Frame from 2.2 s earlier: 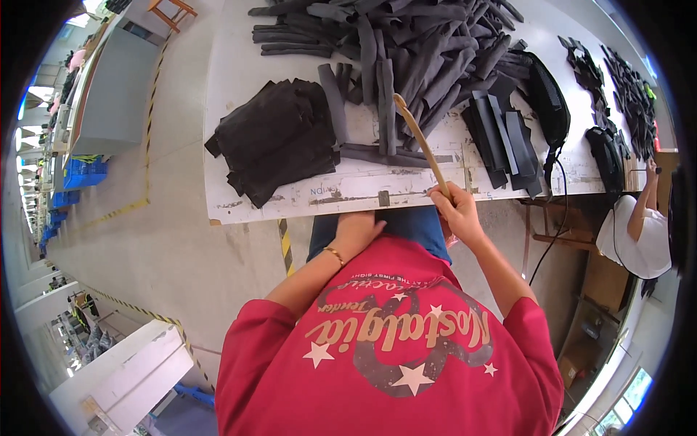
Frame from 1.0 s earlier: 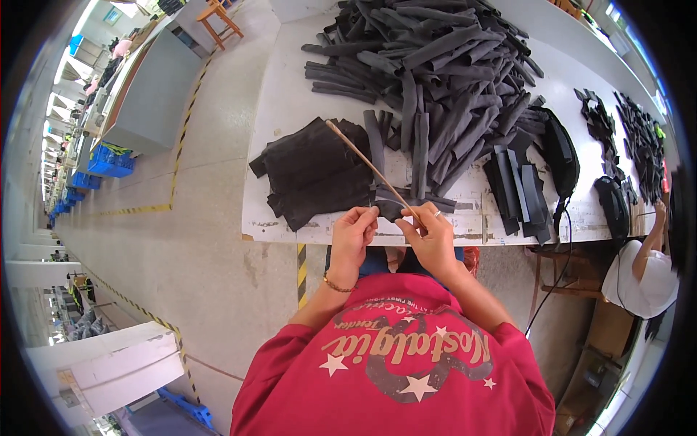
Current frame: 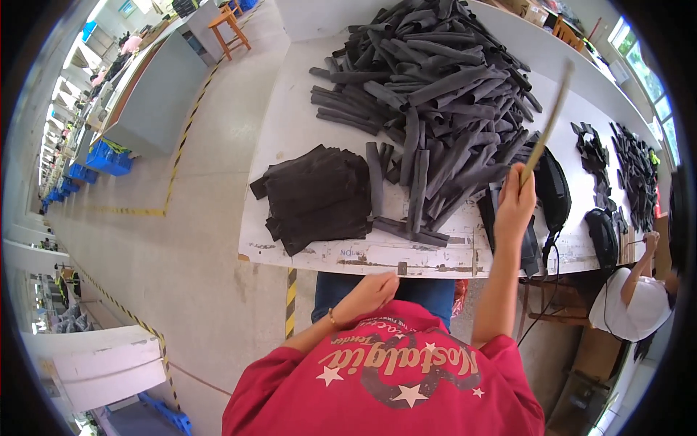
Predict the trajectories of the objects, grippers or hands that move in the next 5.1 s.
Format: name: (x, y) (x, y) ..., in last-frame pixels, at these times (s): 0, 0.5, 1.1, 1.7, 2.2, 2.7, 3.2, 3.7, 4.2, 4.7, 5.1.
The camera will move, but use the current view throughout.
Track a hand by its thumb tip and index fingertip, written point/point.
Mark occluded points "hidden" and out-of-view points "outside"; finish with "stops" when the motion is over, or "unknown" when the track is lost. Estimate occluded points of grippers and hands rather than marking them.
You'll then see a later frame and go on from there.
long wooden stick: (548, 125) (488, 104) (447, 113) (431, 139) (544, 10) (415, 190) (375, 206) (344, 200) (372, 249) (443, 220) (370, 156)
dark gray fabric tube: (429, 218) (455, 204) (430, 210) (402, 223) (477, 37) hidden hidden hidden hidden hidden hidden
dark gray fabric tube: hidden hidden hidden hidden hidden (315, 185) (319, 191) (346, 204) (351, 223) (374, 214) (390, 220)
left hand: (394, 274)/(391, 285) (437, 243)/(441, 247) (402, 189)/(410, 184) (409, 207)/(409, 206) (360, 213)/(361, 207) (322, 190)/(319, 184) (354, 205)/(353, 199) (329, 188)/(343, 185) (316, 179)/(328, 193) (317, 175)/(333, 182) (399, 212)/(401, 205)
right hand: (503, 175)/(501, 177) (472, 179)/(472, 181) (456, 189)/(456, 191) (419, 201)/(423, 203) (515, 43)/(514, 44) (458, 214)/(457, 202) (413, 222)/(408, 207) (376, 239)/(372, 234) (405, 291)/(403, 293) (404, 247)/(412, 229) (398, 197)/(404, 202)

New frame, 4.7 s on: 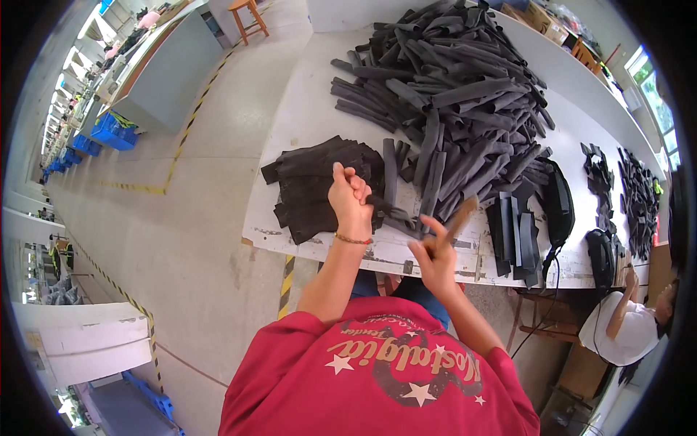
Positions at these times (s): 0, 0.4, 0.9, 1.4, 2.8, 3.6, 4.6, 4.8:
long wooden stick: (457, 222) (394, 150) (460, 89) (432, 135) (483, 69) (416, 199) (377, 204) (349, 216)
dark gray fabric tube: (390, 209) (406, 216) (433, 193) (402, 219) (438, 149) hidden hidden hidden
dark gray fabric tube: hidden hidden hidden hidden hidden (329, 172) (371, 200) (345, 214)
left hand: (336, 163)/(352, 172) (416, 209)/(418, 203) (405, 201)/(412, 207) (382, 165)/(392, 175) (407, 239)/(408, 251) (340, 179)/(340, 174) (381, 207)/(380, 192) (333, 182)/(334, 169)
right hand: (417, 245)/(426, 228) (417, 194)/(422, 200) (453, 157)/(451, 168) (420, 196)/(422, 200) (449, 123)/(455, 126) (453, 224)/(454, 215) (402, 231)/(398, 224) (387, 243)/(385, 245)

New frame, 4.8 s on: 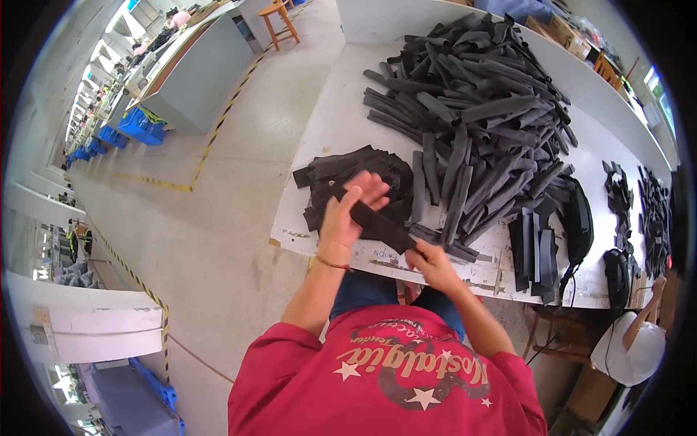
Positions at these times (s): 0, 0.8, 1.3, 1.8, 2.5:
long wooden stick: (376, 223) (397, 243) (396, 230) (457, 298) (422, 144)
dark gray fabric tube: (372, 221) (382, 214) (391, 222) (368, 206) (431, 215)
left hand: (363, 190)/(365, 177) (363, 178)/(367, 182) (380, 185)/(384, 192) (332, 151)/(337, 168) (434, 227)/(437, 231)
right hand: (411, 252)/(409, 254) (414, 274)/(409, 275) (405, 268)/(406, 268) (460, 309)/(458, 311) (442, 197)/(443, 199)

